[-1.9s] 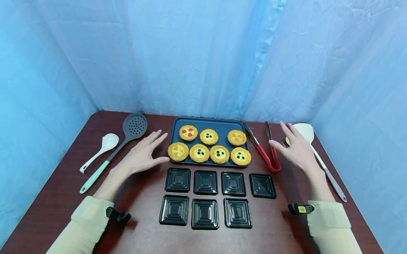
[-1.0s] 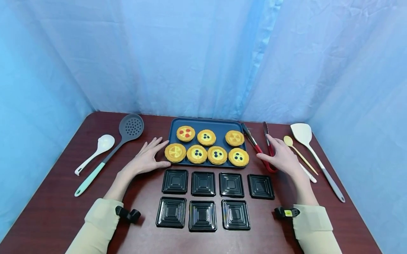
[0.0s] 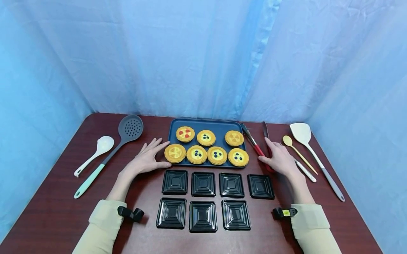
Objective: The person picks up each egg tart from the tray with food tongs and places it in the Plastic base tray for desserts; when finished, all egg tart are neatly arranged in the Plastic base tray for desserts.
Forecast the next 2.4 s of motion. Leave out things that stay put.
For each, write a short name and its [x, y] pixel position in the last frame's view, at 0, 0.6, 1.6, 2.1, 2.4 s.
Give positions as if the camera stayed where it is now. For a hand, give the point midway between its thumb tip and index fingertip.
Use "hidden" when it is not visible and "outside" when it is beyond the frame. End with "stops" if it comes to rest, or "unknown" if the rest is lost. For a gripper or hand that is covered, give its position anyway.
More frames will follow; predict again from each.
red-handled metal tongs: [262, 145] [265, 142] [271, 133] [250, 122] hidden
right hand: [265, 146] [271, 142] [276, 132] [254, 124] unknown

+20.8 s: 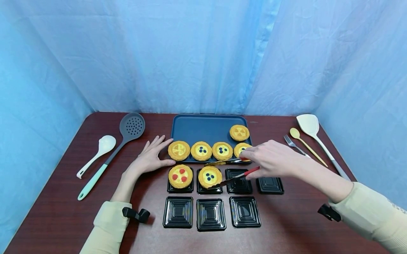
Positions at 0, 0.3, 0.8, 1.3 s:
red-handled metal tongs: [242, 167] [242, 167] [246, 160] hidden

